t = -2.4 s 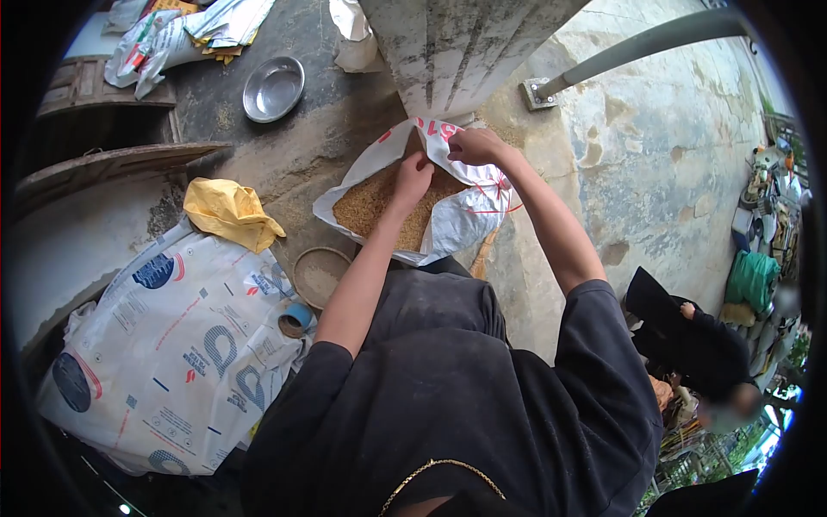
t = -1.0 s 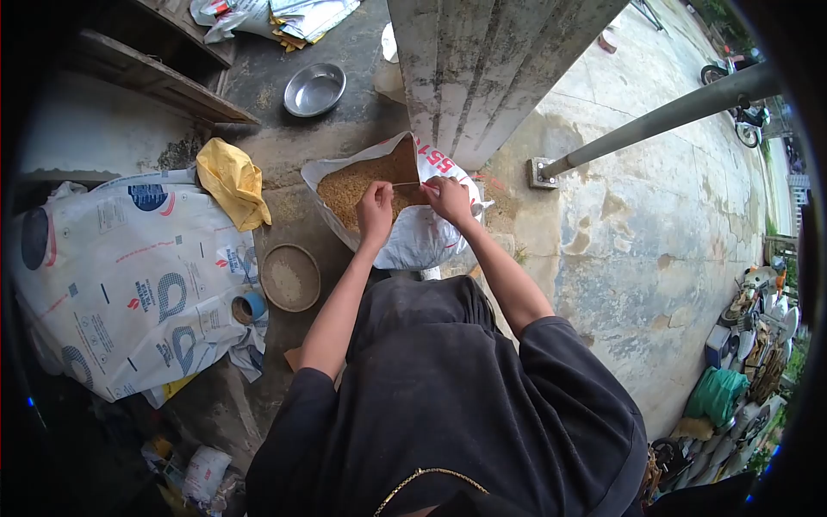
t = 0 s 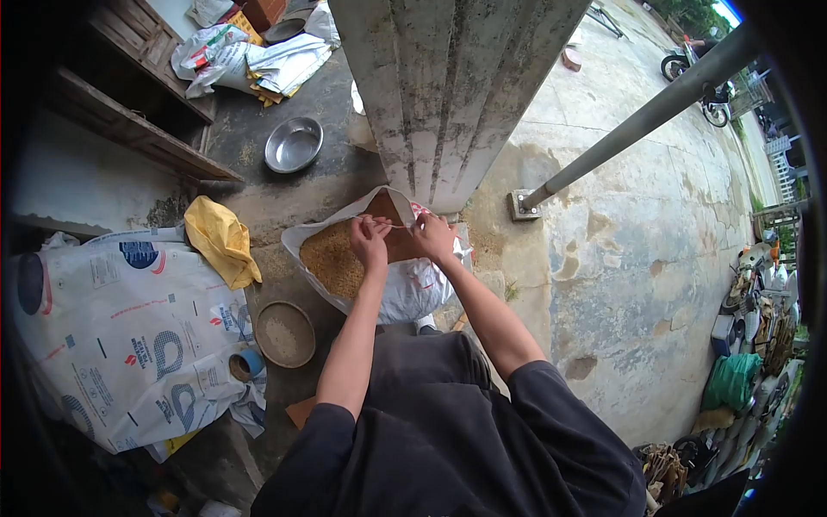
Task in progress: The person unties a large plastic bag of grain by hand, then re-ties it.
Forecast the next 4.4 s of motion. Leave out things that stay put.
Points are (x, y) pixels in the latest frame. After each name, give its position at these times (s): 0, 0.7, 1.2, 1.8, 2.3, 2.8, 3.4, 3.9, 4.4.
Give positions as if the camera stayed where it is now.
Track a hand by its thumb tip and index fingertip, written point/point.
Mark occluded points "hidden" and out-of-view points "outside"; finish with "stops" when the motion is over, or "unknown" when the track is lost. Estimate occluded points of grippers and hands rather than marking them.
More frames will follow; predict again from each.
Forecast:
long metal sack needle: (395, 226) (327, 261) (326, 241) (406, 263) (384, 239) (375, 268) hidden hidden hidden
red plastic string: (413, 220) (377, 249) (381, 252) (350, 315) (336, 314) (352, 328) (364, 327) stops
left hand: (367, 215)/(371, 216) (339, 264)/(344, 257) (336, 247)/(341, 241) (394, 267)/(399, 270) (367, 240)/(370, 235) (366, 268)/(367, 266) (383, 276)/(387, 274) (380, 280)/(388, 277) (386, 288)/(392, 284)
right hand: (413, 224)/(419, 221) (398, 244)/(391, 257) (382, 259)/(375, 269) (328, 349)/(338, 363) (326, 357)/(338, 366) (377, 281)/(388, 303) (362, 293)/(370, 304) (364, 296)/(371, 307) (367, 298)/(374, 306)

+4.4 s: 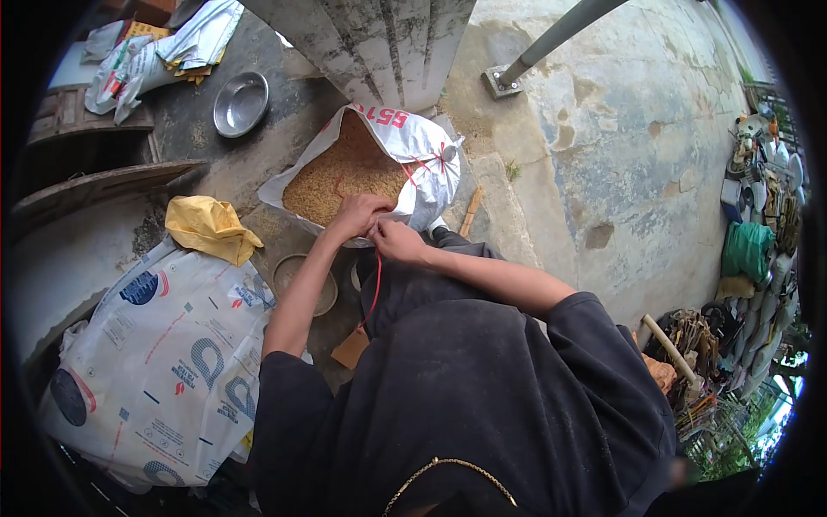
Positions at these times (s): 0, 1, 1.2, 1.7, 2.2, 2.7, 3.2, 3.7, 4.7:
long metal sack needle: hidden hidden hidden hidden hidden (430, 209) (420, 190) (382, 184) (293, 176)
red plastic string: (379, 265) (412, 178) (412, 178) (412, 178) (412, 178) (338, 224) (346, 228) (399, 182) (362, 206)
left hand: (385, 212)/(390, 206) (396, 210)/(390, 203) (380, 202)/(372, 200) (378, 192)/(371, 194) (380, 190)/(375, 192) (375, 187)/(376, 188) (388, 198)/(389, 186) (399, 194)/(398, 192) (322, 181)/(333, 181)
right hand: (369, 230)/(378, 234) (427, 215)/(432, 217) (448, 211)/(453, 216) (427, 204)/(434, 195) (412, 210)/(422, 218) (427, 206)/(439, 212) (436, 186)/(448, 194) (408, 185)/(403, 179) (388, 200)/(396, 198)

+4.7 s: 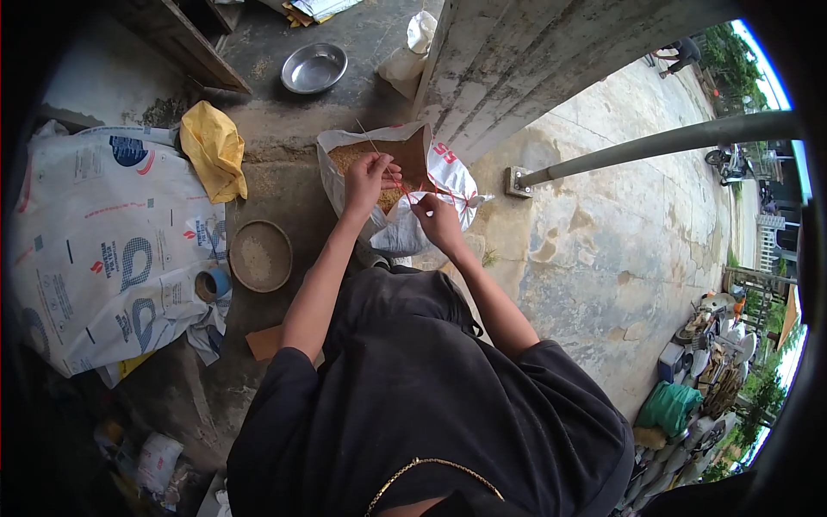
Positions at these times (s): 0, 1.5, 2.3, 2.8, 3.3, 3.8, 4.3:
long metal sack needle: (367, 136) (365, 162) (392, 155) (395, 161) (454, 159) (427, 141) (420, 144)
red plastic string: (406, 193) (372, 194) (393, 183) (389, 189) (463, 158) (476, 147) (466, 173)
left hand: (387, 155)/(392, 162) (374, 192)/(383, 188) (396, 180)/(404, 175) (393, 194)/(400, 192) (457, 169)/(453, 164) (434, 152)/(429, 155) (463, 170)/(457, 171)
right hand: (418, 205)/(424, 208) (408, 164)/(412, 161) (421, 206)/(421, 197) (423, 188)/(423, 180) (488, 131)/(459, 153) (497, 132)/(485, 121) (473, 154)/(472, 151)

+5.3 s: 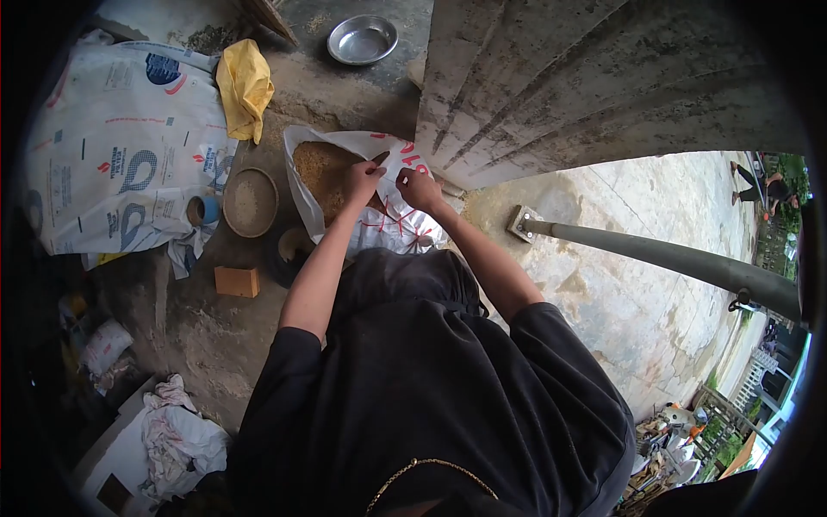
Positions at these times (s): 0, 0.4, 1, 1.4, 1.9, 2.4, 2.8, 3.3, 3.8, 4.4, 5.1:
long metal sack needle: (385, 160) (387, 161) (371, 173) (372, 177) hidden hidden hidden (369, 182) (365, 183) (362, 184) (337, 187)
red plastic string: (394, 220) (391, 210) (380, 211) (387, 219) (396, 216) (396, 214) (374, 182) (384, 204) (379, 196) (370, 198) (346, 184)
left hand: (386, 168)/(378, 169) (387, 162)/(380, 164) (351, 177)/(351, 178) (342, 182)/(342, 182) (396, 178)/(396, 168) (384, 175)/(385, 174) (354, 186)/(356, 186) (363, 186)/(363, 185) (366, 191)/(364, 191) (354, 194)/(355, 191) (339, 195)/(344, 183)
right hand: (399, 184)/(401, 181) (392, 174)/(393, 172) (382, 169)/(396, 166) (414, 164)/(421, 165) (422, 165)/(424, 170) (417, 166)/(425, 169) (413, 173)/(415, 176) (383, 177)/(383, 173) (390, 179)/(388, 177) (356, 174)/(352, 171) (270, 206)/(279, 196)

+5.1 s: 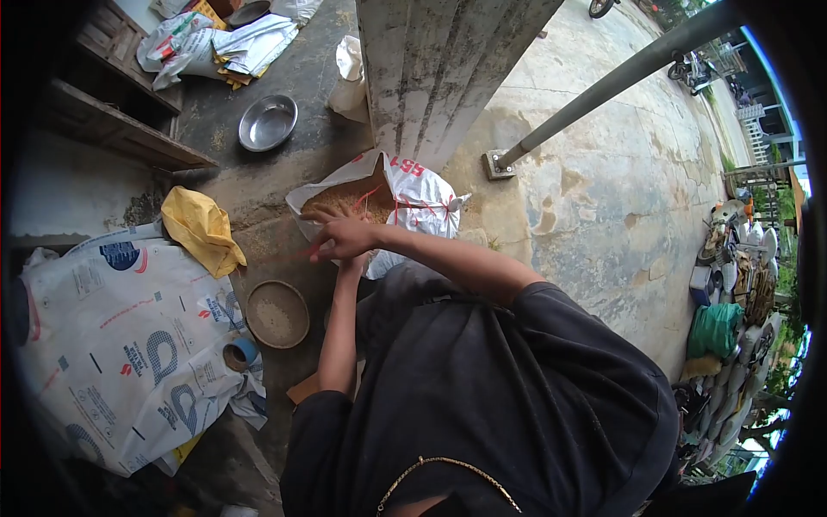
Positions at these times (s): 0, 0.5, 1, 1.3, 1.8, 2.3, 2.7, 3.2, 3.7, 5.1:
long metal sack needle: (359, 212) (347, 222) (384, 279) hidden hidden hidden hidden (367, 188) (372, 172) (381, 188)
red plastic string: (366, 204) (351, 237) (389, 240) (412, 249) (409, 265) (404, 267) (380, 262) (376, 234) (377, 225) (379, 210)
left hand: (365, 220)/(360, 210) (347, 235)/(353, 230) (388, 248)/(384, 247) (377, 226)/(370, 230) (367, 229)/(361, 229) (368, 223)/(363, 225) (372, 228)/(365, 235) (370, 195)/(369, 200) (372, 183)/(372, 186) (373, 204)/(370, 195)
right hand: (317, 262)/(318, 252) (345, 203)/(333, 188) (398, 247)/(385, 236) (414, 228)/(410, 223) (406, 257)/(406, 256) (399, 261)/(400, 263) (375, 252)/(373, 260) (398, 224)/(399, 215) (415, 240)/(422, 197) (380, 183)/(381, 184)

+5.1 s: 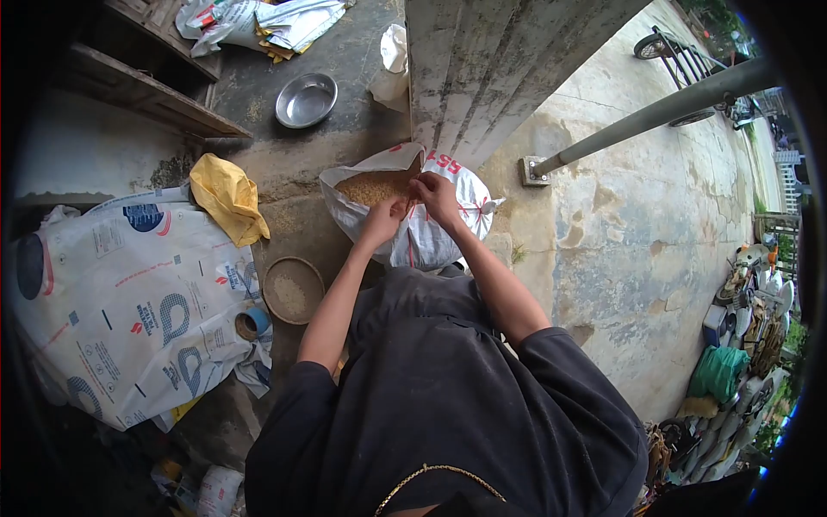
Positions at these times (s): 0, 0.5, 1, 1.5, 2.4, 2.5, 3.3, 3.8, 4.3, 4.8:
white woven sack of grain: (408, 207) (408, 207) (416, 207) (413, 216) (407, 222) (407, 219) (408, 225) (409, 236) (405, 221) (402, 225)
long metal sack needle: (413, 187) (424, 182) (398, 197) (391, 196) (392, 204) (394, 201) (405, 197) (401, 197) (397, 196) hidden
red plastic string: (408, 209) (419, 193) (393, 229) (368, 219) (362, 226) (364, 221) (379, 208) (394, 228) (419, 221) (435, 229)
left hand: (403, 203)/(401, 193) (413, 189)/(404, 194) (402, 165)/(397, 154) (354, 166)/(360, 162) (340, 184)/(344, 180) (343, 178)/(346, 174) (348, 197)/(349, 193) (362, 227)/(363, 219) (371, 189)/(365, 188) (393, 195)/(389, 205)
right hand: (412, 183)/(414, 184) (432, 186)/(428, 190) (391, 222)/(391, 228) (382, 215)/(380, 221) (385, 223)/(384, 228) (388, 212)/(386, 217) (403, 198)/(405, 203) (431, 198)/(433, 206) (407, 164)/(406, 171) (419, 165)/(418, 172)

